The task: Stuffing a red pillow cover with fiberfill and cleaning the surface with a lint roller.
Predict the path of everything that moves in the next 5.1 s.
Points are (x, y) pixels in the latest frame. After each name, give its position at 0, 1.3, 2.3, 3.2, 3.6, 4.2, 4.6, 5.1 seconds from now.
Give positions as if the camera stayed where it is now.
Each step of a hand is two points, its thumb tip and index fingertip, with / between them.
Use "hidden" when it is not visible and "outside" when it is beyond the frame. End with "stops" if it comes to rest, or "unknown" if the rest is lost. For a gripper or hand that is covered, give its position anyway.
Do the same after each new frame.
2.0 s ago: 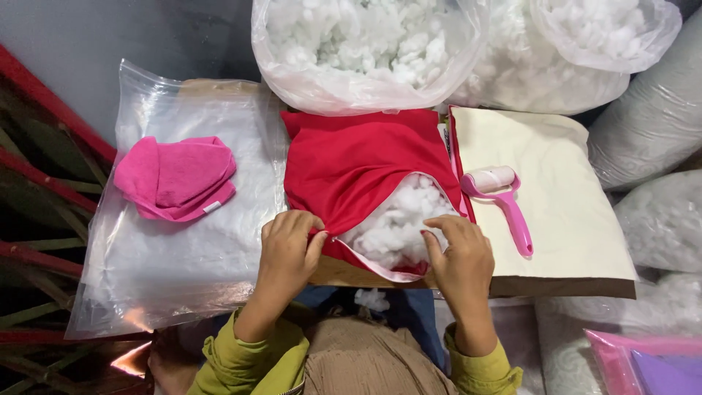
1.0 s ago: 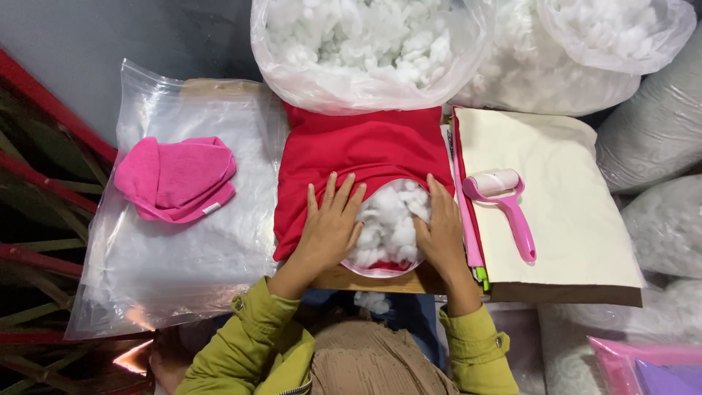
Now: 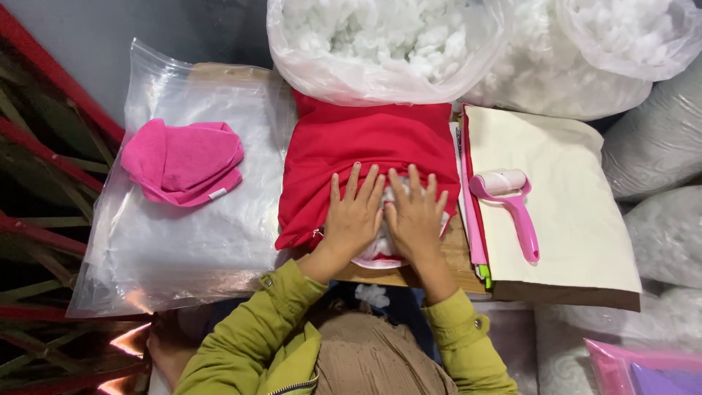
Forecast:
red pillow: (370, 176) (391, 155) (390, 189) (394, 186) (397, 184) (381, 189) (374, 199) (371, 196)
left hand: (382, 211)/(384, 179) (274, 178)/(280, 171) (347, 251)/(351, 251) (362, 263)/(358, 247) (340, 238)/(342, 234) (286, 235)/(285, 213) (384, 233)/(385, 199) (373, 194)/(363, 158)
right hand: (389, 206)/(392, 173) (544, 148)/(540, 140) (361, 248)/(370, 243) (373, 252)/(377, 252) (396, 253)/(398, 255) (506, 275)/(508, 270) (413, 224)/(427, 191) (384, 197)/(397, 165)

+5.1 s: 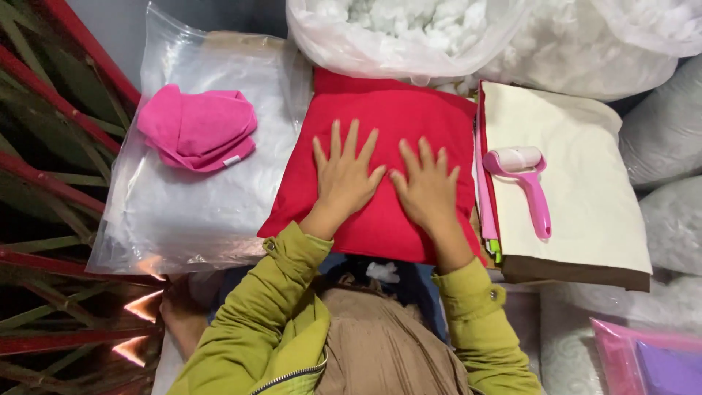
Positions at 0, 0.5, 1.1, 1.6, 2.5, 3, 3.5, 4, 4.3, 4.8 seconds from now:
red pillow: (384, 167) (382, 163) (378, 172) (435, 163) (402, 163) (401, 167) (404, 162) (417, 155) (423, 126) (398, 167)
left hand: (387, 164)/(378, 128) (377, 145)/(365, 117) (368, 142)/(334, 108) (380, 159)/(369, 143) (381, 171)/(378, 128) (400, 199)/(401, 169) (398, 252)/(400, 196) (383, 126)/(389, 129) (360, 92)/(393, 82) (380, 240)/(373, 193)
right hand: (398, 168)/(411, 136) (409, 136)/(418, 112) (430, 152)/(437, 137) (495, 186)/(521, 169) (448, 171)/(472, 139) (411, 191)/(413, 164) (440, 229)/(422, 201) (509, 166)/(500, 138) (527, 132)/(511, 91) (445, 235)/(452, 195)

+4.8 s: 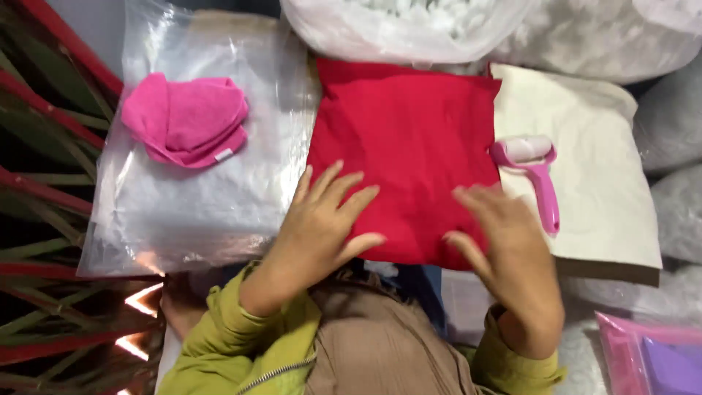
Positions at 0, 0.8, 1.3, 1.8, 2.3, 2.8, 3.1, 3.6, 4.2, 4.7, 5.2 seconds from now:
red pillow: (401, 162) (404, 152) (409, 154) (460, 178) (399, 156) (397, 156) (398, 166) (397, 163) (393, 157) (396, 159) (399, 185)
pink lint roller: (536, 170) (536, 170) (536, 170) (536, 170) (536, 170) (536, 170) (536, 170) (538, 173) (492, 215) (504, 193) (522, 150)
left hand: (382, 241)/(374, 191) (399, 119)/(381, 84) (374, 118)/(310, 73) (338, 165)/(324, 142) (386, 173)/(374, 134) (383, 121)/(378, 93) (384, 154)/(374, 125) (389, 190)/(381, 151) (351, 183)/(345, 156) (386, 180)/(385, 157) (360, 194)/(346, 164)
right hand: (451, 235)/(460, 193) (413, 119)/(435, 91) (457, 137)/(474, 120) (622, 205)/(670, 192) (408, 168)/(419, 138) (410, 123)/(423, 97) (420, 154)/(431, 127) (522, 182)/(555, 165) (505, 234)/(500, 211) (520, 210)/(510, 185) (527, 166)/(520, 146)

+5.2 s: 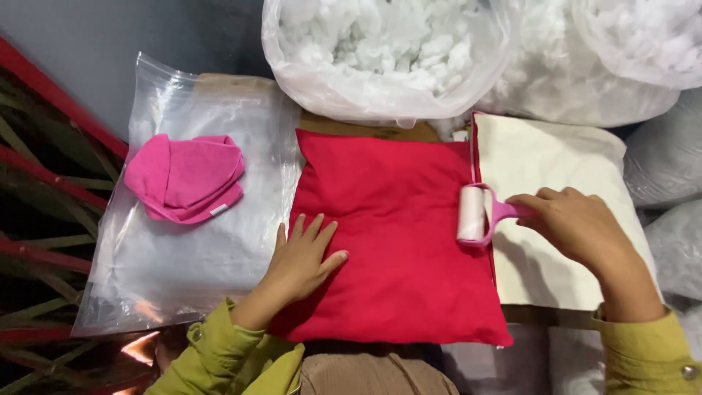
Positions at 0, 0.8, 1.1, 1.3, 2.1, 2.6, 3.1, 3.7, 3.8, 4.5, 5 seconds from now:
red pillow: (388, 238) (393, 234) (388, 210) (388, 208) (381, 210) (363, 218) (371, 224) (396, 232) (396, 235) (392, 231) (396, 225)
pink lint roller: (500, 211) (465, 141) (440, 188) (508, 205) (464, 287) (492, 289) (502, 279) (487, 217) (442, 208) (511, 155) (506, 164)
left hand: (348, 251)/(335, 219) (378, 184)/(374, 151) (381, 181)/(373, 155) (353, 226)/(341, 195) (367, 260)/(365, 223) (336, 280)/(331, 269) (369, 252)/(360, 211) (344, 231)/(328, 188) (372, 231)/(362, 189) (363, 173)/(349, 145) (383, 207)/(368, 168)
right hand: (510, 223)/(502, 202) (479, 155)/(470, 142) (471, 198)/(457, 178) (518, 221)/(513, 201) (509, 302)/(482, 271) (518, 310)/(505, 275) (524, 296)/(516, 262) (513, 242)/(509, 213) (476, 225)/(469, 200) (529, 174)/(524, 153) (530, 190)/(526, 165)

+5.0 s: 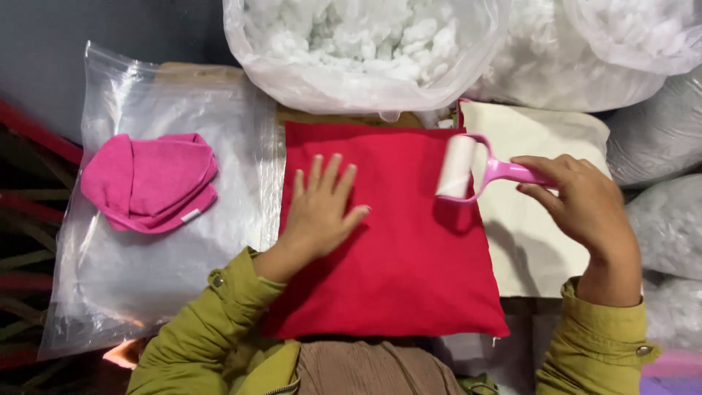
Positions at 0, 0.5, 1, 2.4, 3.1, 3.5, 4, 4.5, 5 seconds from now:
red pillow: (382, 230) (364, 211) (361, 216) (373, 229) (372, 221) (371, 221) (372, 229) (364, 235) (364, 230)
pink lint roller: (495, 170) (427, 244) (431, 277) (447, 189) (455, 149) (489, 166) (454, 258) (436, 311) (415, 304)
left hand: (367, 213)/(351, 170) (367, 232)/(352, 195) (366, 253)/(347, 209) (340, 206)/(329, 172) (337, 159)/(317, 124) (332, 182)/(311, 145) (351, 254)/(336, 213) (347, 281)/(332, 239) (347, 281)/(332, 241)
right hand: (518, 192)/(513, 166) (467, 260)/(452, 235) (477, 292)/(458, 263) (471, 202)/(465, 183) (482, 160)/(475, 139) (508, 184)/(507, 162) (486, 276)/(477, 248) (475, 331)/(468, 299) (449, 319)/(441, 291)

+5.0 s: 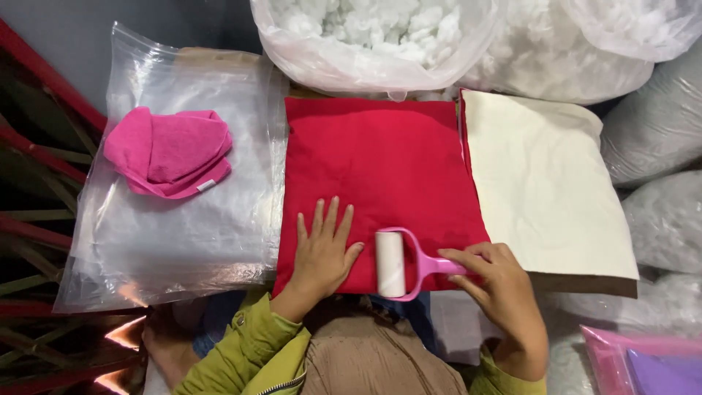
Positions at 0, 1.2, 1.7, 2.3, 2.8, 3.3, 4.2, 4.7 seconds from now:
red pillow: (377, 195) (385, 181) (386, 188) (386, 187) (384, 195) (378, 196) (380, 196) (386, 188)
pink lint roller: (427, 264) (469, 146) (455, 131) (442, 187) (485, 248) (506, 265) (504, 234) (499, 166)
left hand: (360, 244)/(347, 206) (350, 165)/(336, 128) (346, 140)/(331, 101) (370, 202)/(355, 166) (352, 235)/(337, 199) (328, 239)/(310, 203) (329, 221)/(310, 185) (329, 181)/(310, 143)
right hand: (459, 277)/(452, 251) (491, 163)/(486, 142) (482, 139)/(476, 120) (469, 199)/(460, 177) (496, 264)/(494, 240) (519, 285)/(518, 258) (518, 249)/(514, 219) (515, 176)/(510, 156)

